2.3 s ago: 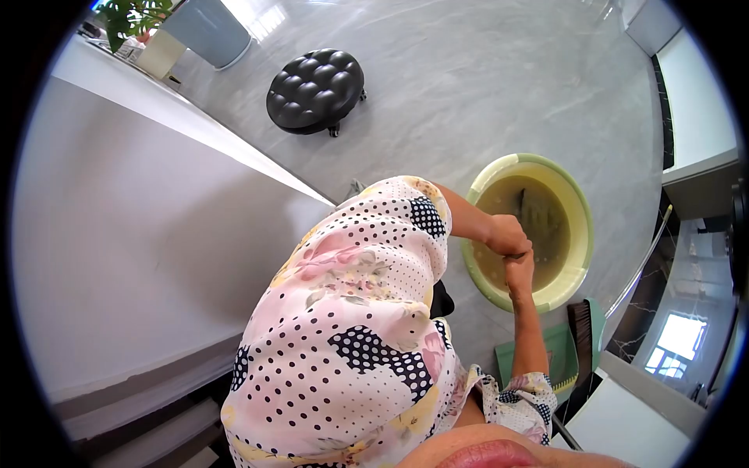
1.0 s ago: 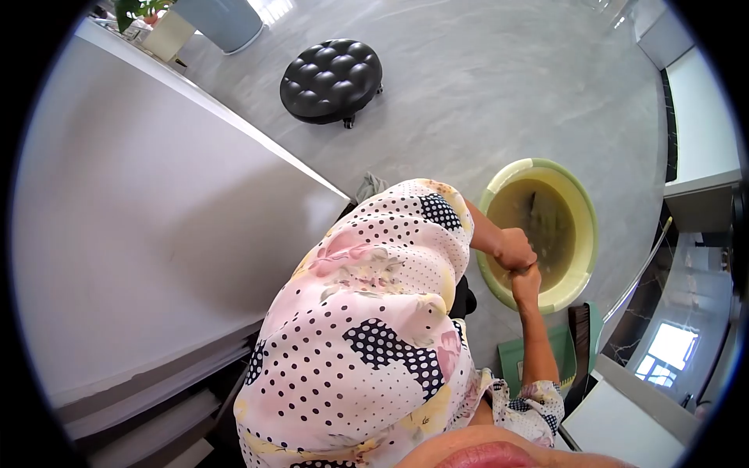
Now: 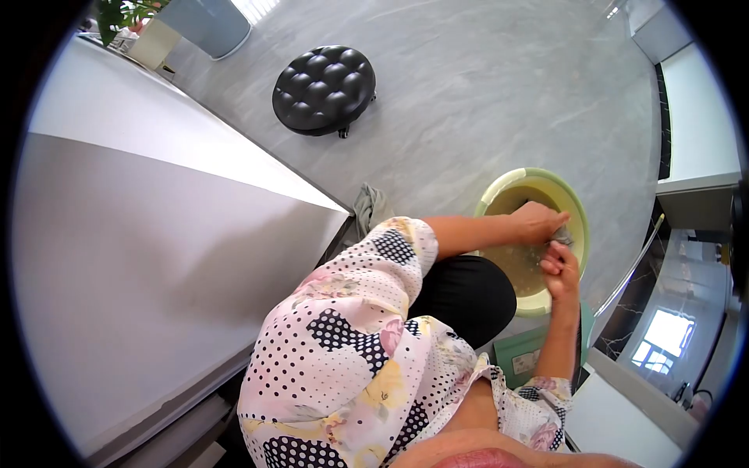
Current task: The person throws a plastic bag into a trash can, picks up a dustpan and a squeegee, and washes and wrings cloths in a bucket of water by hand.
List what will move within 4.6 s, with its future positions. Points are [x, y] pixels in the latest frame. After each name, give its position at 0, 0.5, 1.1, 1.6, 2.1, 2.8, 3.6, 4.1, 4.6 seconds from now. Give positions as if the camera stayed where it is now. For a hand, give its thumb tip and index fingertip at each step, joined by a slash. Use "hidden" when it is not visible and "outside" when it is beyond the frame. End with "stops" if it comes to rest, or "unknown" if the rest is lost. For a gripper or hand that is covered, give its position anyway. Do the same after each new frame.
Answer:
small gray rag: [562, 236] [509, 222] [324, 137] [344, 136] [363, 136] [403, 87] [397, 128] stops
olive green cloth with black trim: [537, 225] [537, 225] [537, 225] [537, 225] [537, 225] [537, 225] [566, 247] [570, 303] [560, 318]
left hand: [552, 234]/[558, 224] [500, 229]/[509, 203] [326, 133]/[312, 132] [311, 134]/[307, 131] [348, 129]/[348, 119] [431, 88]/[431, 80] [556, 217]/[558, 214] [605, 327]/[600, 320] [603, 353]/[594, 345]
right hand: [556, 245]/[562, 251] [522, 218]/[525, 206] [445, 215]/[442, 210] [458, 218]/[453, 215] [423, 217]/[418, 215] [511, 218]/[508, 211] [599, 244]/[594, 246] [605, 329]/[595, 318] [592, 327]/[590, 319]

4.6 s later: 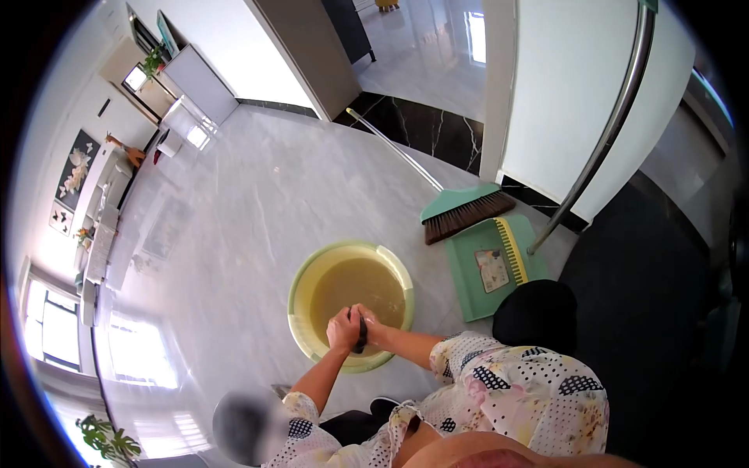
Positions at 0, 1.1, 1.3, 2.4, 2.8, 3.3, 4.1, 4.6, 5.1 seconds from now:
olive green cloth with black trim: [359, 332] [310, 324] [316, 329] [315, 351] [295, 353] [322, 366] [297, 354] [310, 361] [267, 346]
left hand: [356, 307]/[352, 316] [305, 343]/[306, 340] [315, 358]/[317, 355] [303, 355]/[307, 350] [289, 341]/[303, 343] [318, 350]/[318, 346] [286, 344]/[289, 338] [298, 360]/[296, 353] [286, 334]/[283, 326]
right hand: [357, 302]/[346, 311] [334, 341]/[326, 334] [344, 351]/[341, 346] [326, 345]/[325, 338] [280, 347]/[275, 343] [312, 351]/[313, 347] [296, 348]/[299, 333] [330, 359]/[327, 353] [263, 346]/[257, 336]

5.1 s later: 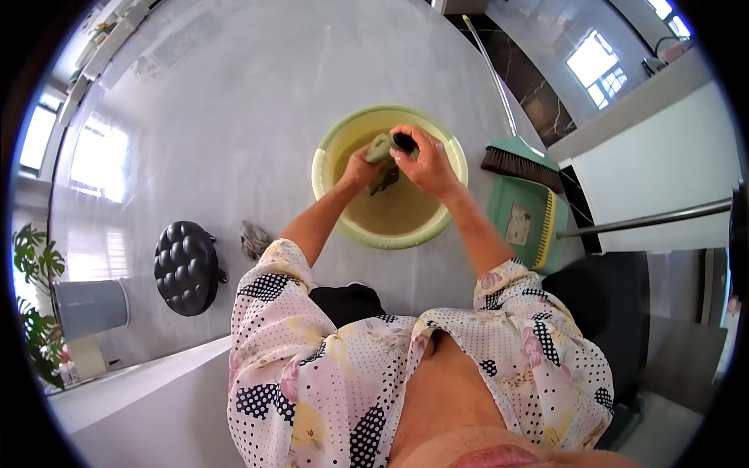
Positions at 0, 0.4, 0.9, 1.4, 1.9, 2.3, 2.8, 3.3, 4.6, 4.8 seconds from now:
olive green cloth with black trim: [385, 158] [375, 158] [372, 155] [377, 142] [376, 149] [369, 190] [383, 203] stops
left hand: [388, 160]/[389, 150] [369, 147]/[372, 134] [374, 136]/[373, 128] [371, 127]/[375, 114] [369, 137]/[372, 123] [382, 171]/[380, 159] [416, 140]/[413, 144] [428, 134]/[424, 134] [421, 134]/[420, 134] [425, 140]/[424, 139]
right hand: [396, 152]/[398, 134] [438, 134]/[435, 119] [436, 141]/[434, 131] [441, 140]/[442, 136] [436, 152]/[441, 152] [423, 173]/[428, 169] [437, 152]/[436, 152] [445, 121]/[415, 155] [445, 124]/[434, 155] [430, 129]/[429, 154]

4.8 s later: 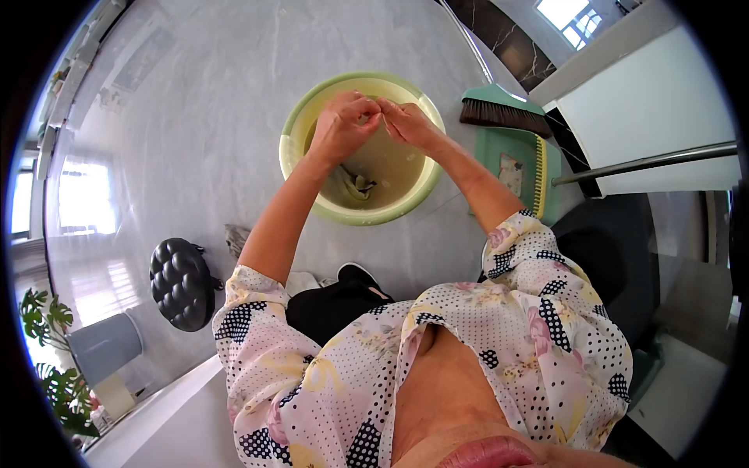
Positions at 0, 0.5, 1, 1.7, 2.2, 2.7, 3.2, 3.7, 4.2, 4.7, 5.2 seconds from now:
left hand: [376, 115]/[375, 113] [379, 107]/[379, 101] [388, 122]/[389, 115] [455, 121]/[454, 111] [463, 109]/[457, 107] [431, 103]/[428, 103] [442, 113]/[441, 105] [430, 103]/[428, 105] [447, 102]/[449, 100] [432, 100]/[429, 103] [435, 100]/[430, 99]
right hand: [381, 99]/[386, 128] [452, 104]/[453, 112] [512, 126]/[524, 133] [506, 133]/[512, 136] [460, 131]/[468, 135] [450, 125]/[446, 125] [445, 102]/[438, 120] [462, 79]/[433, 117] [453, 90]/[429, 128] [472, 142]/[454, 115] [484, 76]/[492, 93]

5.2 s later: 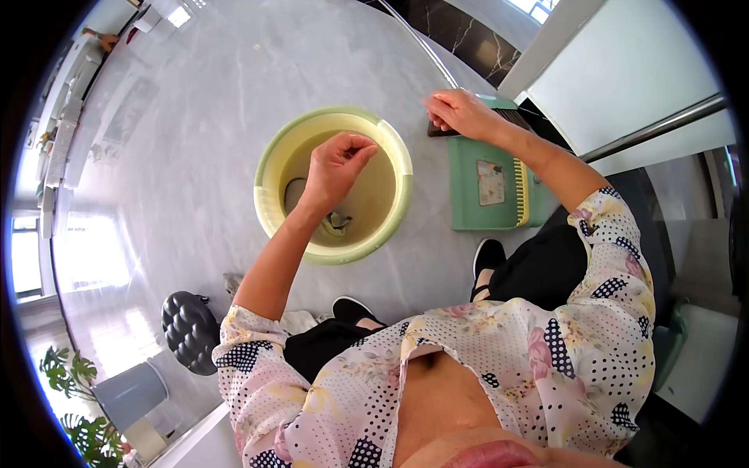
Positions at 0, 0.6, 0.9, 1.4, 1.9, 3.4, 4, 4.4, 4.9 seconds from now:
olive green cloth with black trim: [335, 222] [335, 222] [335, 222] [335, 222] [335, 222] [335, 222] [335, 222] [334, 214] [342, 192]
left hand: [374, 149]/[370, 149] [386, 176]/[379, 172] [387, 168]/[382, 166] [375, 168]/[377, 168] [374, 166]/[375, 166] [363, 179]/[364, 177] [302, 233]/[297, 219] [323, 227]/[322, 228] [317, 228]/[316, 229]
right hand: [426, 106]/[439, 122] [380, 160]/[388, 172] [416, 151]/[426, 159] [435, 162]/[439, 159] [457, 152]/[458, 153] [483, 181]/[483, 176] [325, 228]/[328, 227] [304, 214]/[295, 221] [309, 205]/[297, 212]

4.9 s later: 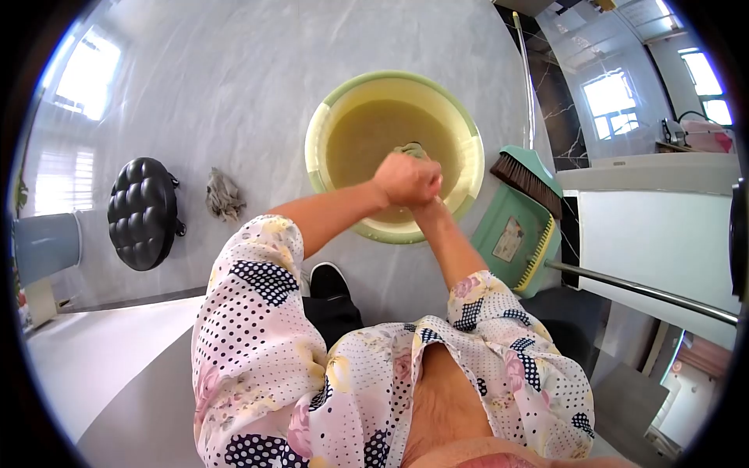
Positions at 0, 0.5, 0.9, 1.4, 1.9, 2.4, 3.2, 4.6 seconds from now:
olive green cloth with black trim: [411, 156] [403, 137] [396, 148] [381, 155] [390, 171] [412, 141] [387, 178] [419, 160]
left hand: [435, 181]/[429, 180] [395, 89]/[383, 92] [365, 137]/[374, 121] [353, 164]/[354, 159] [370, 169]/[366, 158] [425, 97]/[410, 103] [391, 206]/[375, 194] [429, 192]/[440, 163]
right hand: [421, 152]/[404, 149] [431, 146]/[430, 144] [427, 164]/[433, 159] [395, 152]/[408, 134] [414, 156]/[414, 151] [485, 128]/[488, 121] [404, 202]/[401, 193] [404, 197]/[419, 172]

